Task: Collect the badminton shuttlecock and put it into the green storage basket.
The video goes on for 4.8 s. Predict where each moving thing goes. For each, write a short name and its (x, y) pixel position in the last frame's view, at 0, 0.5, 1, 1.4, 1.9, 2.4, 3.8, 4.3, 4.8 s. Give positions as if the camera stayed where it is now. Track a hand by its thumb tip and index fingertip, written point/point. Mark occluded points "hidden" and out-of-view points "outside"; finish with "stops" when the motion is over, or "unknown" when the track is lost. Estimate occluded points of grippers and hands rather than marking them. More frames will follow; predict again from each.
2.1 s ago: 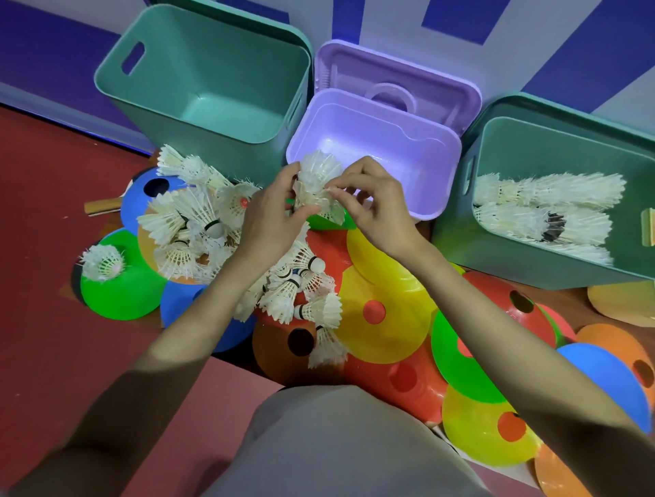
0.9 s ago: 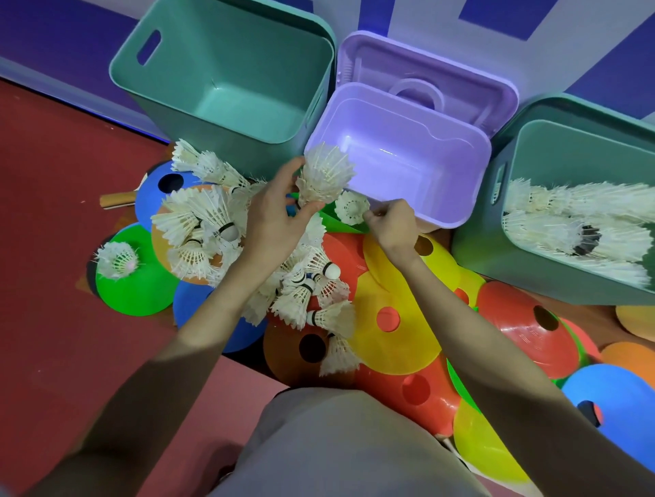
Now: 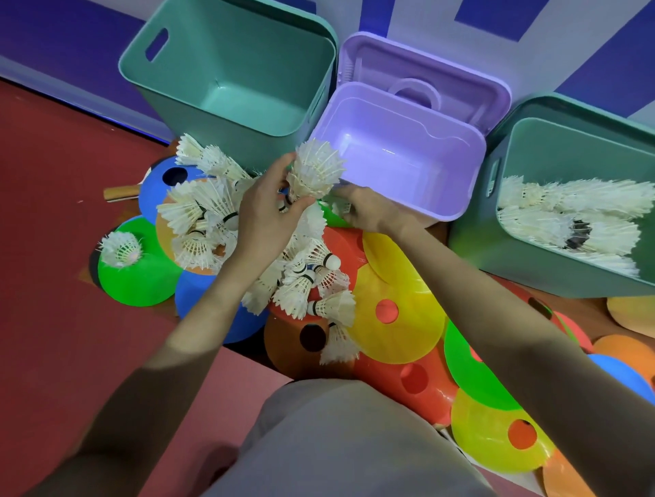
stack of white shuttlecocks: (313, 171) (320, 165) (328, 168) (334, 170) (345, 180) (341, 186) (341, 240) (367, 254) (525, 255)
white feather shuttlecock: (339, 206) (330, 208) (346, 205) (363, 207) (369, 215) (379, 197) hidden hidden hidden
white feather shuttlecock: (335, 307) (335, 307) (335, 307) (335, 307) (335, 307) (335, 307) (335, 318) (455, 251) hidden
left hand: (317, 196)/(297, 156) (320, 191)/(303, 150) (325, 195)/(309, 153) (331, 197)/(316, 152) (341, 206)/(328, 162) (337, 212)/(324, 169) (335, 273)/(318, 225) (355, 282)/(346, 233) (473, 271)/(492, 215)
right hand: (342, 213)/(328, 193) (346, 227)/(332, 219) (359, 224)/(358, 219) (372, 226)/(375, 231) (387, 227)/(383, 231) (405, 206)/(401, 209) (323, 316)/(343, 322) (475, 278)/(466, 281) (571, 283)/(562, 280)

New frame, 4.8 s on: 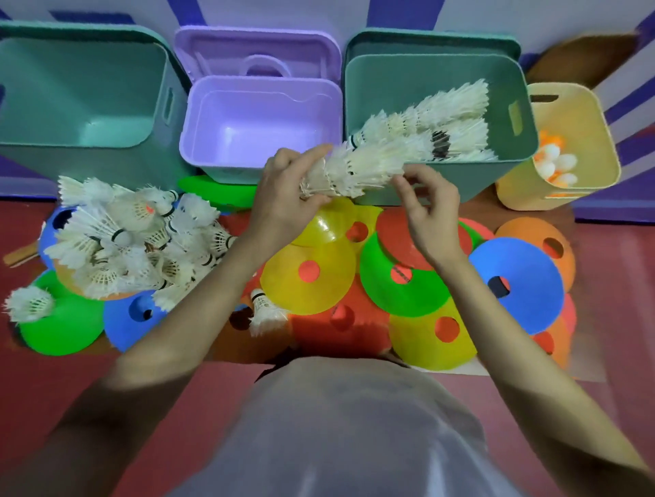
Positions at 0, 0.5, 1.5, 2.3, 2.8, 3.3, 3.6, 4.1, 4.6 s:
stack of white shuttlecocks: (358, 169) (434, 120) (406, 147) (398, 149) (398, 149) (398, 149) (398, 149) hidden hidden
white feather shuttlecock: (266, 313) (266, 313) (266, 313) (266, 313) (265, 312) (231, 270) hidden hidden hidden
stack of white shuttlecocks: hidden hidden hidden hidden hidden (217, 279) (173, 261) (156, 258) (132, 256)
white plastic shuttlecock: (194, 213) (194, 213) (194, 213) (194, 213) (194, 213) (194, 213) (194, 213) (170, 193) (141, 242)
left hand: (329, 200)/(324, 146) (408, 137)/(399, 105) (372, 154)/(377, 144) (266, 223)/(273, 212) (228, 292)/(237, 274) (226, 296)/(216, 267) (189, 276)/(171, 253) (171, 270)/(150, 263) (155, 266)/(133, 249)
right hand: (397, 177)/(391, 178) (473, 114)/(471, 102) (423, 139)/(425, 138) (324, 231)/(324, 219) (271, 308)/(258, 294) (224, 272)/(229, 276) (190, 218)/(200, 220) (173, 203)/(178, 208) (147, 235)/(141, 231)

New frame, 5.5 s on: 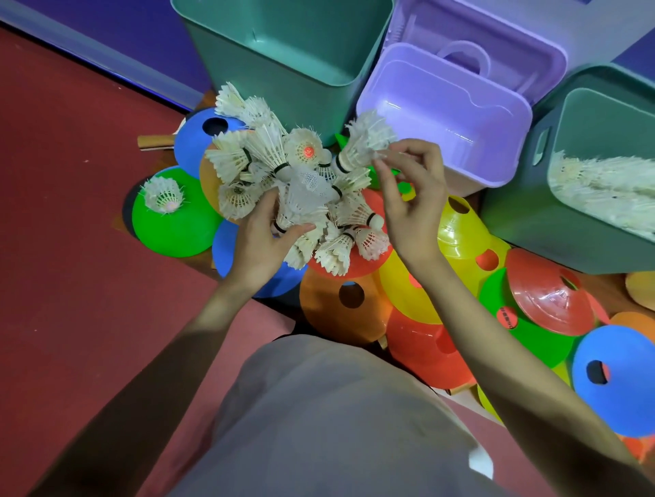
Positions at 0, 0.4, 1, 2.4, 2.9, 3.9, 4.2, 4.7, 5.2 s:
stack of white shuttlecocks: (302, 200) (303, 197) (295, 186) (281, 179) (274, 182) (455, 192) (541, 218) outside (625, 214)
white feather shuttlecock: (363, 141) (309, 186) hidden hidden hidden hidden hidden hidden hidden
left hand: (310, 224)/(295, 204) (316, 218)/(300, 185) (289, 207)/(267, 175) (281, 209)/(253, 186) (272, 215)/(246, 194) (449, 222)/(456, 185) (549, 258)/(576, 198) outside outside
right hand: (380, 163)/(375, 158) (336, 191)/(330, 185) (312, 144)/(321, 142) (296, 135)/(300, 160) (292, 143)/(281, 125) (561, 208)/(569, 205) (652, 253)/outside outside outside

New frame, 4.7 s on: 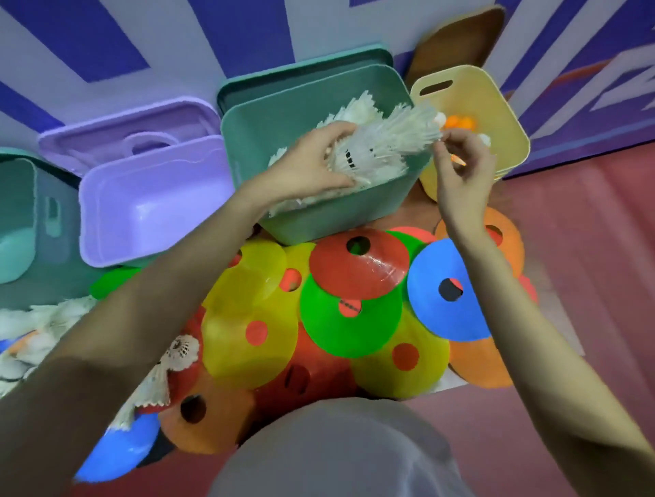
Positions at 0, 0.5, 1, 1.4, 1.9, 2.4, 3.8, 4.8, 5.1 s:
stack of white shuttlecocks: (387, 139) (378, 147) (363, 171) (358, 179) (342, 173) (363, 157) (363, 157) hidden hidden
stack of white shuttlecocks: hidden hidden hidden hidden hidden hidden (94, 408) (48, 428) (56, 418)
white feather shuttlecock: hidden hidden hidden hidden hidden hidden hidden (47, 357) (52, 411)
left hand: (358, 185)/(355, 134) (367, 168)/(358, 134) (358, 187)/(356, 156) (336, 177)/(338, 179) (292, 189)/(301, 172) (162, 308)/(163, 288) (113, 419)/(85, 400) (68, 429)/(50, 424) (71, 430)/(56, 411)
right hand: (438, 145)/(435, 141) (430, 131)/(423, 129) (405, 142)/(401, 124) (392, 155)/(405, 150) (352, 187)/(360, 166) (244, 304)/(244, 276) (102, 384)/(123, 397) (66, 342)/(68, 347) (74, 387)/(59, 399)

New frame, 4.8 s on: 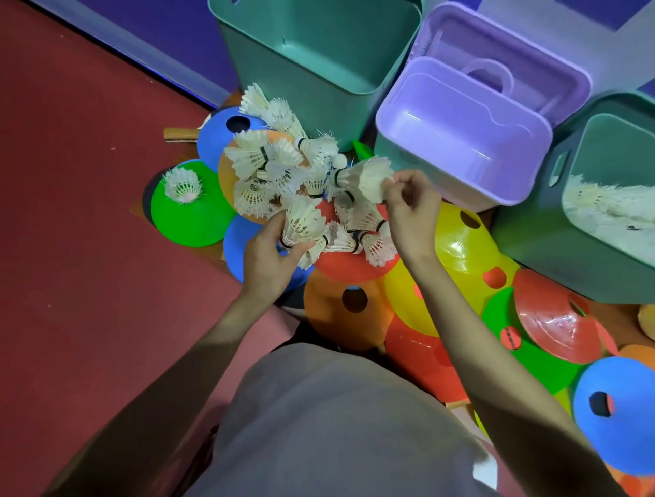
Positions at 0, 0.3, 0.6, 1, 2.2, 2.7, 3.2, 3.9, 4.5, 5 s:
stack of white shuttlecocks: (301, 223) (316, 223) (284, 207) (284, 210) (335, 179) (324, 166) (323, 161) (353, 178) (348, 169) (377, 172)
white feather shuttlecock: (364, 178) (321, 216) hidden hidden hidden hidden hidden hidden hidden hidden
white feather shuttlecock: (362, 185) (362, 185) (362, 185) (362, 185) (356, 172) hidden hidden hidden hidden hidden
white feather shuttlecock: (338, 176) (338, 176) (338, 176) (338, 176) hidden (355, 189) (416, 131) (380, 165) hidden hidden
white feather shuttlecock: (366, 218) (366, 218) (366, 218) (366, 218) (366, 218) (366, 218) (366, 218) (366, 218) (380, 215) (391, 211)
left hand: (316, 238)/(299, 221) (322, 241)/(308, 216) (291, 230)/(271, 207) (293, 230)/(273, 207) (327, 201)/(313, 174) (321, 189)/(308, 164) (317, 185)/(305, 161) (346, 203)/(353, 163) (338, 199)/(333, 163) (356, 202)/(361, 165)
right hand: (388, 181)/(386, 185) (342, 213)/(342, 214) (338, 204)/(333, 219) (311, 246)/(315, 237) (380, 186)/(385, 171) (376, 190)/(362, 180) (407, 149)/(428, 129) (383, 141)/(374, 131) (380, 224)/(366, 198) (406, 223)/(408, 221)

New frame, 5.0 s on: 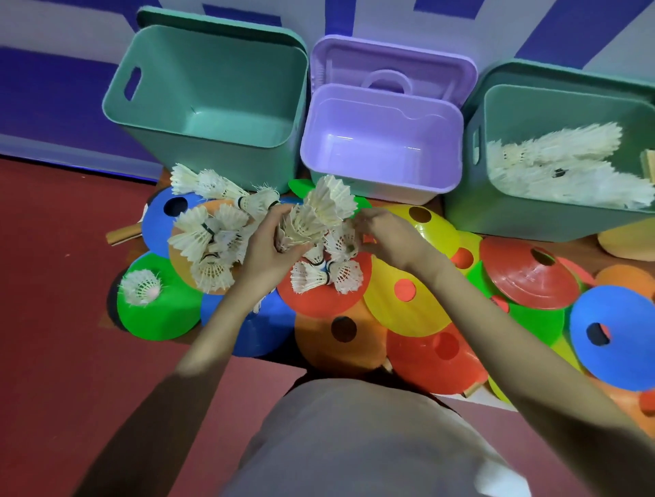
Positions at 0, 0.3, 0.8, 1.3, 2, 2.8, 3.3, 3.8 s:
stack of white shuttlecocks: (316, 212) (341, 211) (444, 199) (581, 133) (541, 159) (540, 155) (530, 159) (530, 159)
white feather shuttlecock: (343, 242) (406, 222) (494, 192) hidden hidden hidden hidden hidden
left hand: (308, 246)/(299, 213) (330, 241)/(325, 207) (412, 226)/(416, 194) (525, 156)/(538, 123) (504, 169)/(516, 149) (504, 153)/(519, 148) (477, 148)/(475, 132) (326, 232)/(328, 212)
right hand: (362, 244)/(363, 242) (420, 224)/(419, 225) (497, 201)/(502, 197) (624, 140)/(630, 125) (578, 151)/(567, 145) (570, 142)/(567, 137) (512, 186)/(516, 169) (361, 258)/(361, 233)

